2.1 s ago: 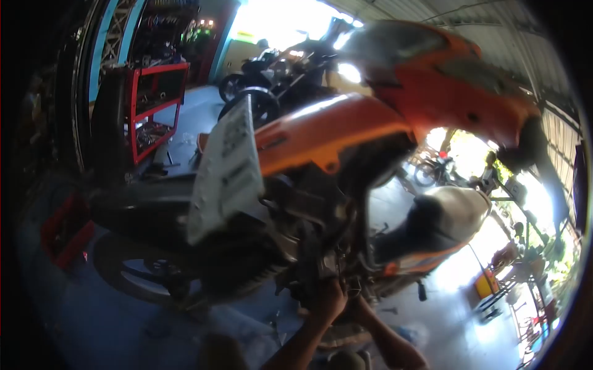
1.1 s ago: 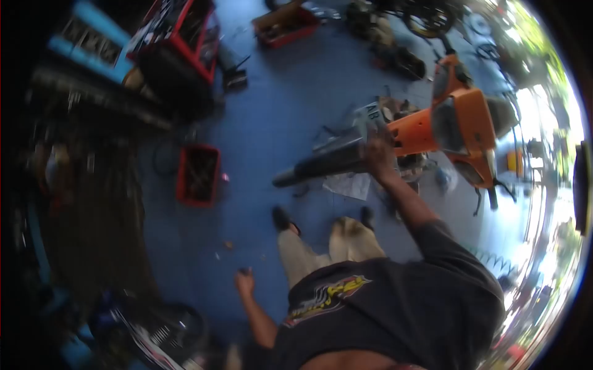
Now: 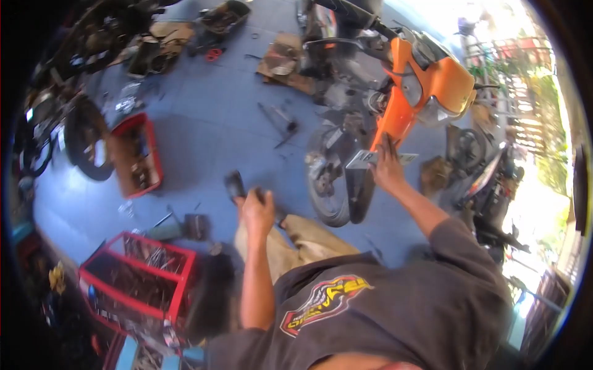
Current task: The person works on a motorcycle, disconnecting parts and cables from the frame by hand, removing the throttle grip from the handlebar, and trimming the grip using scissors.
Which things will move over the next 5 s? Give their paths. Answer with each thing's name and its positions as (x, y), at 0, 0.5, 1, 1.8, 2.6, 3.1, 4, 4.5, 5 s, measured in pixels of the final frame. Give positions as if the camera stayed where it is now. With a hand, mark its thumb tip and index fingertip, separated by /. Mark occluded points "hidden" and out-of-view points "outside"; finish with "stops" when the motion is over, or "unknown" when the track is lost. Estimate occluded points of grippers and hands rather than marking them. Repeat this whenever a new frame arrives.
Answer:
left hand: (271, 191)/(260, 187) (369, 60)/(366, 50) (362, 81)/(366, 81) (347, 75)/(351, 73) (353, 41)/(368, 39) (359, 52)/(375, 52) (384, 66)/(381, 67) (368, 49)/(376, 48) (327, 71)/(334, 69)
right hand: (371, 165)/(379, 146) (371, 166)/(376, 146) (372, 153)/(379, 135) (359, 100)/(367, 89) (363, 77)/(375, 72) (357, 72)/(361, 73) (393, 98)/(401, 97) (394, 97)/(400, 95) (332, 78)/(335, 67)

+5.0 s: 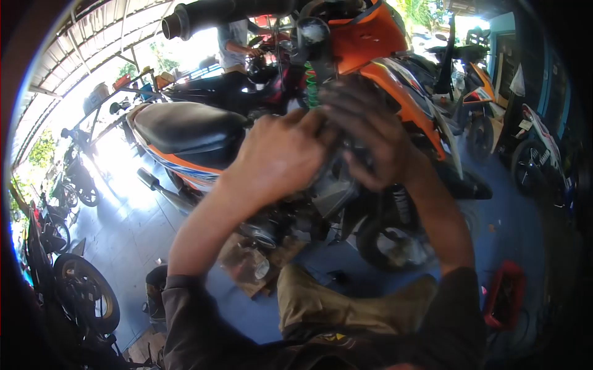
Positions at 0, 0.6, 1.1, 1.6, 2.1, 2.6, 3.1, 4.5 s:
black throttle grip: (208, 16) (208, 16) (208, 16) (208, 16) (208, 16) (221, 12) (193, 27) (205, 17)
black throttle cable: hidden (348, 46) (351, 48) hidden hidden hidden hidden (344, 62)
left hand: (323, 144)/(325, 127) (317, 63)/(288, 46) (315, 48)/(294, 33) (290, 38)/(282, 33) (277, 51)/(282, 32) (249, 25)/(253, 13) (231, 8)/(210, 6) (236, 11)/(242, 4)
right hand: (346, 132)/(332, 101) (375, 73)/(375, 63) (362, 58)/(357, 51) (333, 41)/(329, 41) (304, 52)/(313, 25) (293, 39)/(303, 32) (291, 22)/(305, 15) (282, 45)/(297, 23)

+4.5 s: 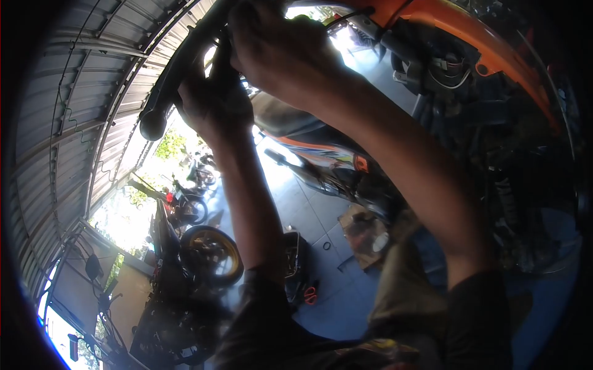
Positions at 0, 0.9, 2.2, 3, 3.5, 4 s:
black throttle grip: (183, 67) (176, 77) (179, 72) (178, 74) (171, 92) (139, 153)
black throttle cable: (348, 17) (344, 18) (347, 18) (352, 15) (327, 7) hidden
left hand: (187, 58)/(198, 38) (218, 31)/(206, 16) (236, 37)/(213, 26) (216, 38)/(209, 25) (190, 48)/(192, 43) (133, 132)/(154, 119)
right hand: (255, 46)/(253, 16) (241, 50)/(247, 12) (228, 42)/(238, 21) (230, 38)/(241, 28) (232, 42)/(235, 30) (238, 48)/(239, 39)

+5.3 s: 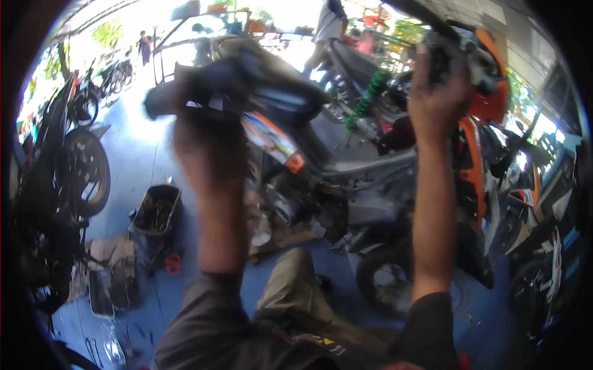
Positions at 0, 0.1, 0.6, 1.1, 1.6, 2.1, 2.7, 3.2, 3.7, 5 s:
black throttle grip: (202, 90) (272, 133) (313, 200) (279, 235) (265, 270) (265, 268) (287, 298) (287, 290) (293, 293) (306, 277)
orange-handled scissors: (173, 264) (173, 264) (173, 264) (173, 264) (173, 264) (173, 264) (175, 259) (247, 289) (333, 305) (329, 309)
left hand: (174, 89)/(204, 71) (257, 121)/(279, 124) (307, 188)/(321, 192) (292, 235)/(287, 228) (275, 272)/(269, 270) (276, 267)/(272, 267) (191, 266)/(181, 259) (254, 300)/(259, 295) (295, 302)/(300, 289) (309, 288)/(305, 276)
right hand: (421, 49)/(436, 41) (413, 49)/(436, 36) (381, 146)/(407, 129) (344, 256)/(344, 247) (324, 303)/(326, 299) (316, 302)/(319, 297) (296, 307)/(295, 296) (304, 294)/(298, 298) (330, 307)/(330, 306) (325, 306)/(324, 312)

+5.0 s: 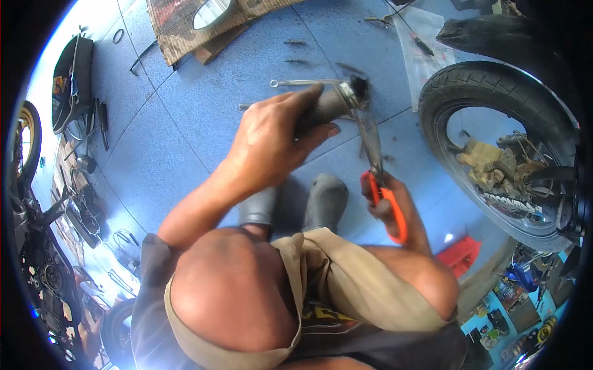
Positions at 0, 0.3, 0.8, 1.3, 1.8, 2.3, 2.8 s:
black throttle grip: (326, 105) (330, 103) (332, 99) (329, 97) (313, 97) (308, 91) (292, 87)
orange-handled scissors: (378, 180) (378, 178) (379, 176) (375, 176) (363, 176) (345, 170) (340, 165)
left hand: (334, 133)/(320, 88) (337, 131)/(320, 85) (336, 125)/(317, 89) (332, 121)/(317, 85) (318, 117)/(307, 88) (318, 110)/(301, 92) (301, 103)/(286, 86)
right hand: (379, 204)/(363, 183) (390, 196)/(362, 197) (395, 189)/(360, 196) (389, 190)/(356, 199) (375, 189)/(342, 203) (354, 183)/(334, 199) (353, 169)/(339, 201)

